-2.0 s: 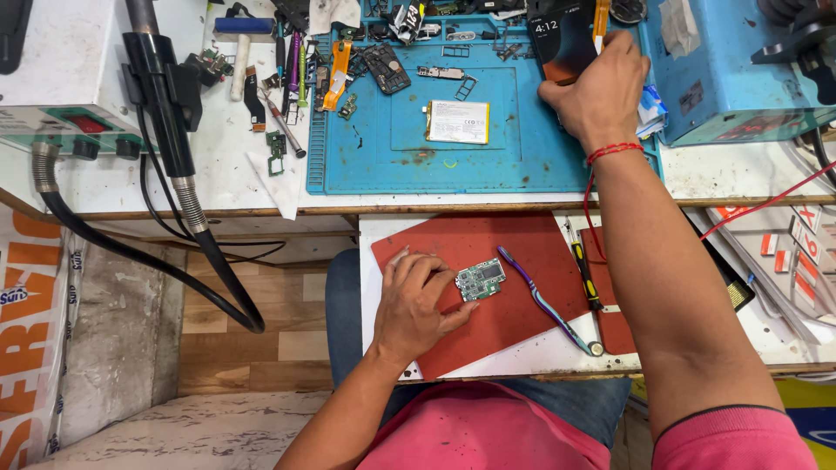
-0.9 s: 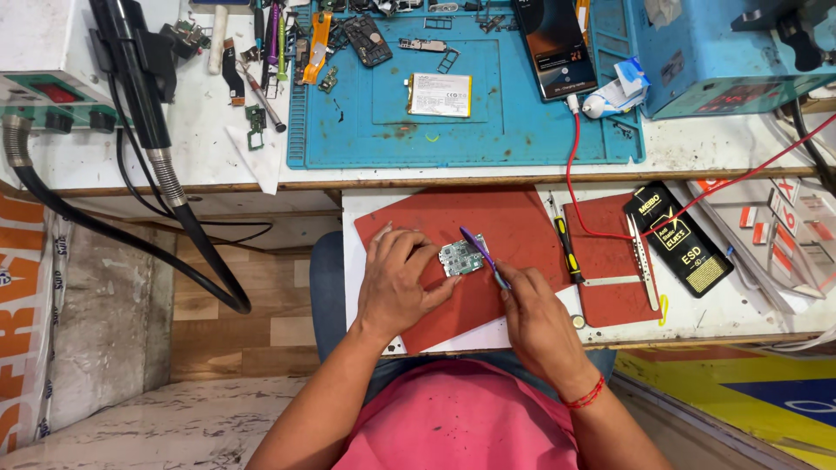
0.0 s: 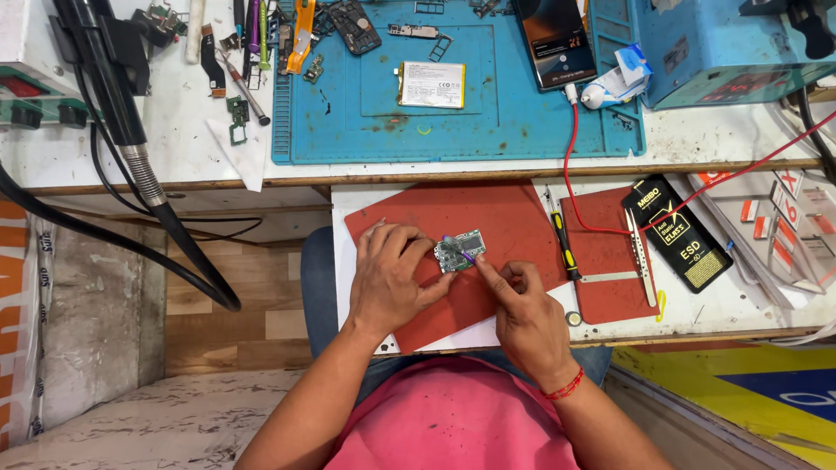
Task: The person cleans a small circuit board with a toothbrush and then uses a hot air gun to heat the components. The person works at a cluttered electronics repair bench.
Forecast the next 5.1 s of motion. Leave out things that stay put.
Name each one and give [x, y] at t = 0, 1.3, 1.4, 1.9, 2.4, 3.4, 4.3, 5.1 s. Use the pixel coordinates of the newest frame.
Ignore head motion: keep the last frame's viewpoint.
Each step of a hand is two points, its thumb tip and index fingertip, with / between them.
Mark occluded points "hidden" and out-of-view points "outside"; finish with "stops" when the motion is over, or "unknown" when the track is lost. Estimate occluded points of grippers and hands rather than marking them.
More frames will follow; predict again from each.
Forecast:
purple toothbrush: [470, 258] [473, 263] [471, 261] [464, 267] [472, 270] [486, 261] [479, 254] [459, 282]
right hand: [508, 301]/[480, 261] [496, 297]/[478, 259] [496, 299]/[478, 262] [488, 297]/[471, 264] [486, 291]/[480, 267] [492, 289]/[488, 254] [513, 301]/[487, 256] [498, 319]/[470, 281]

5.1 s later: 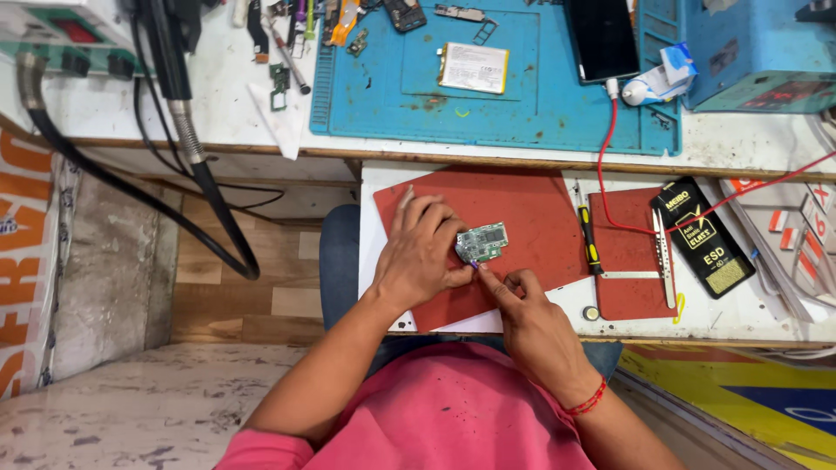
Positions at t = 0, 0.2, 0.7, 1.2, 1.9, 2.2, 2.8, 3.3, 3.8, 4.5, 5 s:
purple toothbrush: [475, 265] [497, 256] [489, 243] [478, 260] [477, 258] [493, 249] [481, 260] [481, 259] [484, 256] [487, 247] [502, 229]
right hand: [511, 305]/[487, 264] [527, 289]/[507, 248] [524, 289]/[500, 251] [524, 293]/[493, 251] [521, 292]/[490, 254] [523, 288]/[497, 248] [531, 294]/[502, 250] [520, 295]/[495, 258] [521, 286]/[495, 248] [521, 282]/[494, 239] [527, 285]/[497, 241]

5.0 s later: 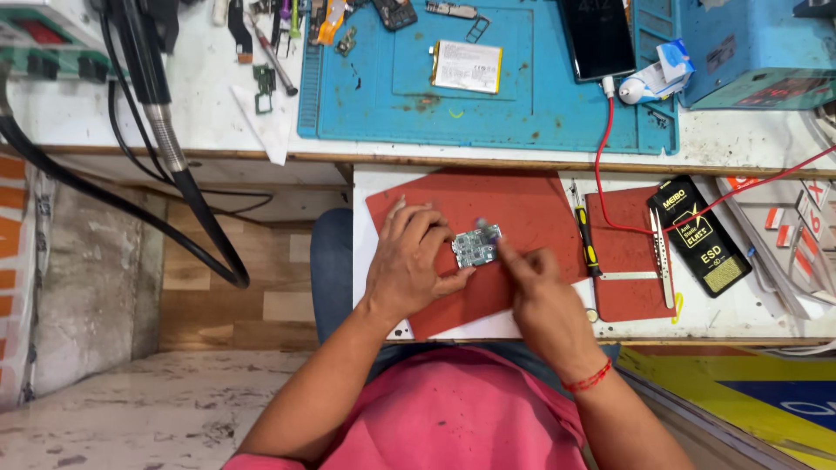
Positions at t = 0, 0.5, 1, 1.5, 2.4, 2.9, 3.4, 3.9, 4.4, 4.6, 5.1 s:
purple toothbrush: [496, 239] [500, 232] [494, 235] [488, 243] [492, 237] [478, 252] [468, 257] [477, 264] [484, 249] [470, 259] [476, 270]
right hand: [524, 294]/[493, 251] [522, 287]/[496, 248] [517, 285]/[494, 247] [518, 285]/[494, 245] [516, 288]/[493, 250] [513, 288]/[489, 246] [516, 290]/[479, 249] [510, 293]/[487, 256] [511, 293]/[488, 253] [506, 290]/[479, 252] [504, 298]/[475, 255]

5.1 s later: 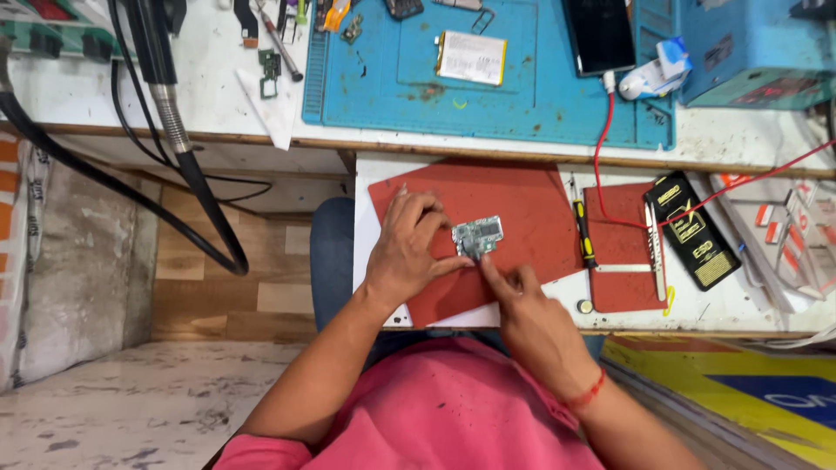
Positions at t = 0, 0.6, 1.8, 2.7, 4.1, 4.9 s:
purple toothbrush: [479, 257] [489, 238] [490, 237] [481, 242] [492, 237] [483, 236]
right hand: [506, 287]/[479, 242] [518, 276]/[490, 237] [522, 279]/[492, 236] [518, 274]/[492, 235] [519, 282]/[498, 233] [524, 275]/[497, 233]

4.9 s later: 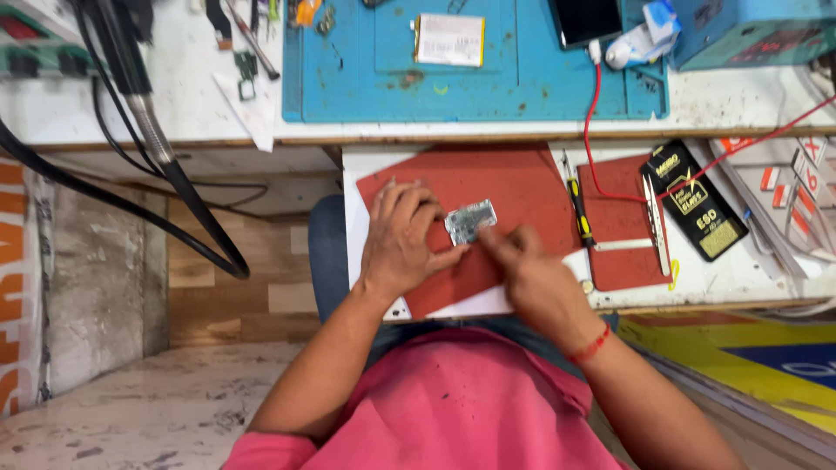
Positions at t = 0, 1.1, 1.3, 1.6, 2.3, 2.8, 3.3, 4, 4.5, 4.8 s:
purple toothbrush: [478, 231] [486, 223] [470, 237] [488, 220] [472, 235] [472, 234] [488, 216] [463, 236] [479, 223] [485, 222]
right hand: [521, 267]/[491, 227] [518, 268]/[487, 227] [514, 270]/[481, 229] [517, 266]/[488, 230] [507, 267]/[480, 231] [506, 262]/[479, 225] [516, 258]/[491, 220] [498, 265]/[469, 223] [511, 254]/[484, 215] [506, 267]/[484, 227]

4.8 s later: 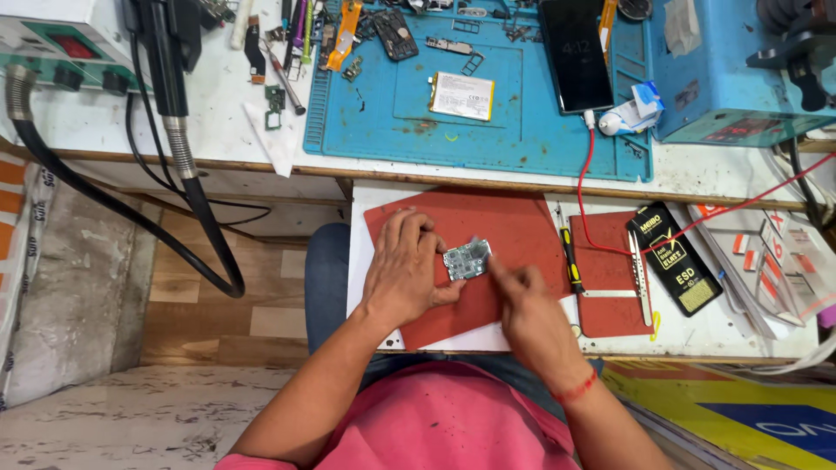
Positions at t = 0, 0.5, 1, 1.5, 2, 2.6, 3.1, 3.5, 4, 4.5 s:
purple toothbrush: [486, 258] [483, 248] [486, 246] [493, 257] [479, 233] [481, 261] [467, 270] [492, 245] stops
right hand: [504, 305]/[485, 264] [500, 297]/[482, 261] [503, 295]/[486, 259] [515, 300]/[496, 258] [508, 296]/[490, 253] [523, 301]/[492, 260] [514, 295]/[481, 261] stops

